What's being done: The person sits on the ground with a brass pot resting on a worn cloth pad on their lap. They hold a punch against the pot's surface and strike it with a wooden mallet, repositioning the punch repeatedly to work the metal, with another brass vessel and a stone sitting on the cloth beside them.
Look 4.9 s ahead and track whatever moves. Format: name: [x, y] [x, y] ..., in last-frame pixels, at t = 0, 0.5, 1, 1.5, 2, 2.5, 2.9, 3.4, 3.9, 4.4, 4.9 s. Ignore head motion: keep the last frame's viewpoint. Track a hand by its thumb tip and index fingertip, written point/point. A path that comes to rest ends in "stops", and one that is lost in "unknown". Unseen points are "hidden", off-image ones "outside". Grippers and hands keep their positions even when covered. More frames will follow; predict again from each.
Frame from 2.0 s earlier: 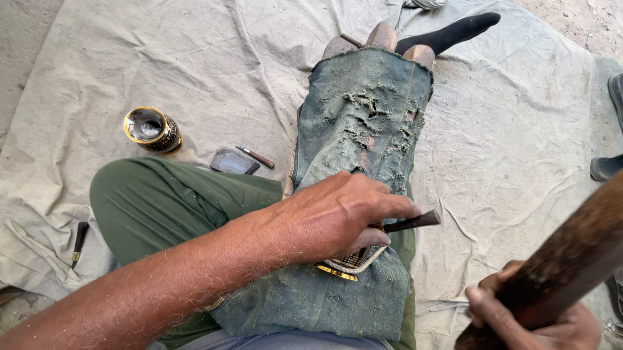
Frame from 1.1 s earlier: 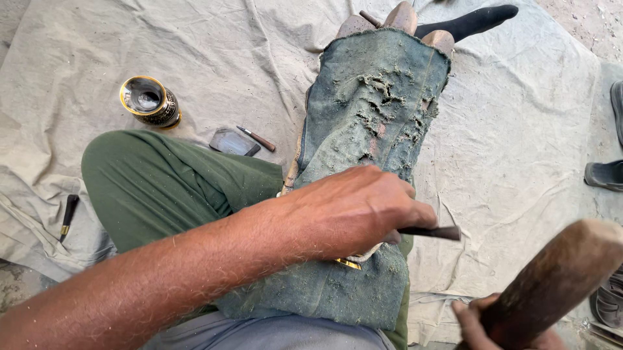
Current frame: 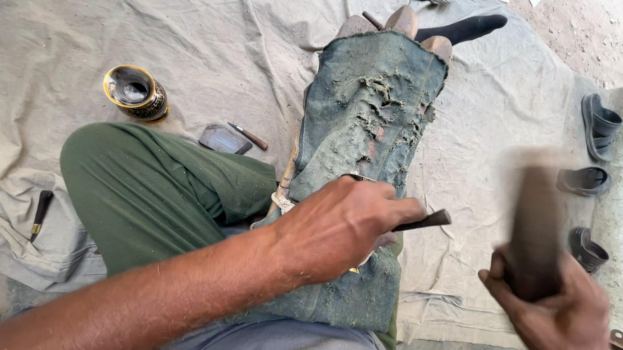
wooden mallet: [534, 228] outside [488, 343] [539, 321] [507, 343] [523, 347] [527, 215] [491, 140] [446, 172] [527, 238] outside
dark metal punch: [419, 222] [424, 279] [423, 288] [426, 246] [423, 266] [417, 256] [402, 217] [374, 202] [360, 199] [418, 209] [405, 180]
left hand: [390, 236]/[416, 217] [419, 263]/[435, 282] [424, 283]/[426, 291] [391, 261]/[432, 243] [404, 253]/[436, 270] [388, 264]/[421, 257] [385, 241]/[407, 212] [374, 234]/[378, 193] [365, 225]/[361, 190] [393, 233]/[417, 201] [400, 221]/[411, 185]
right hand: [477, 276]/[496, 247] [447, 294]/[440, 301] [468, 317]/[483, 312] [448, 324]/[490, 312] [405, 319]/[427, 323] [433, 312]/[454, 309] [487, 281]/[512, 241] [498, 229]/[510, 189] [493, 215]/[488, 160] [459, 291]/[488, 250] [450, 332]/[445, 297]

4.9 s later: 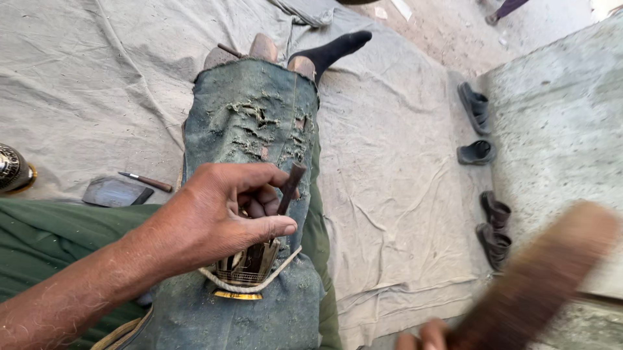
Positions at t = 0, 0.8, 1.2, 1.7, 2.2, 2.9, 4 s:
wooden mallet: [531, 287] [413, 261] [383, 275] [440, 305] [380, 155] [425, 187] [363, 121]
dark metal punch: [288, 192] [309, 219] [316, 246] [318, 257] [271, 212] [236, 212] [256, 212]
left hand: [289, 233]/[296, 196] [290, 247]/[318, 208] [297, 260]/[324, 242] [296, 261]/[320, 255] [273, 239]/[273, 200] [258, 231]/[236, 210] [267, 232]/[251, 199]
right hand: [380, 323]/[372, 290] [362, 315]/[380, 292] [354, 308]/[373, 295] [355, 307]/[377, 294] [376, 215]/[391, 183] [379, 191]/[402, 166] [379, 192]/[364, 166]

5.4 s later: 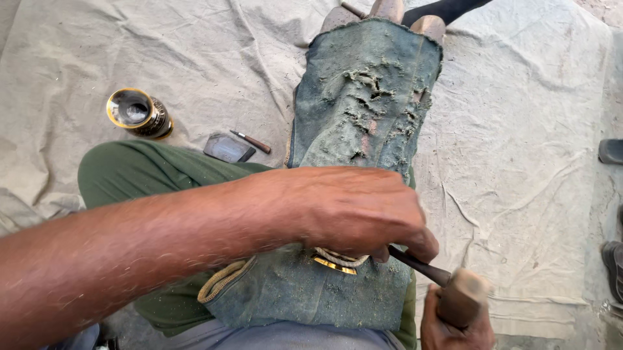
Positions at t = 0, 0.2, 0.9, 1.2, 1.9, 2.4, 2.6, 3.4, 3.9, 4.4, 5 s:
wooden mallet: [462, 299] [530, 314] [456, 179] [503, 183] [514, 250] [501, 320] [518, 335] [505, 330] [579, 132] [568, 45] [609, 289]
dark metal punch: [417, 264] [396, 205] [360, 200] [392, 200] [426, 227] [421, 269] [425, 262] [423, 274] [340, 171] [358, 177] [429, 213]
left hand: [395, 256]/[408, 254] [396, 230]/[424, 201] [374, 222]/[360, 191] [386, 227]/[392, 192] [395, 222]/[414, 220] [407, 255]/[411, 266] [402, 255]/[417, 263] [402, 258]/[422, 271] [357, 196]/[341, 180] [369, 205]/[353, 172] [401, 231]/[440, 208]
right hand: [430, 289]/[446, 288] [456, 290]/[483, 281] [520, 207]/[526, 177] [510, 235]/[519, 205] [460, 283]/[477, 269] [424, 292]/[442, 295] [447, 300]/[481, 302] [448, 291]/[465, 294] [522, 219]/[546, 178] [537, 141]/[543, 108] [514, 279]/[556, 261]

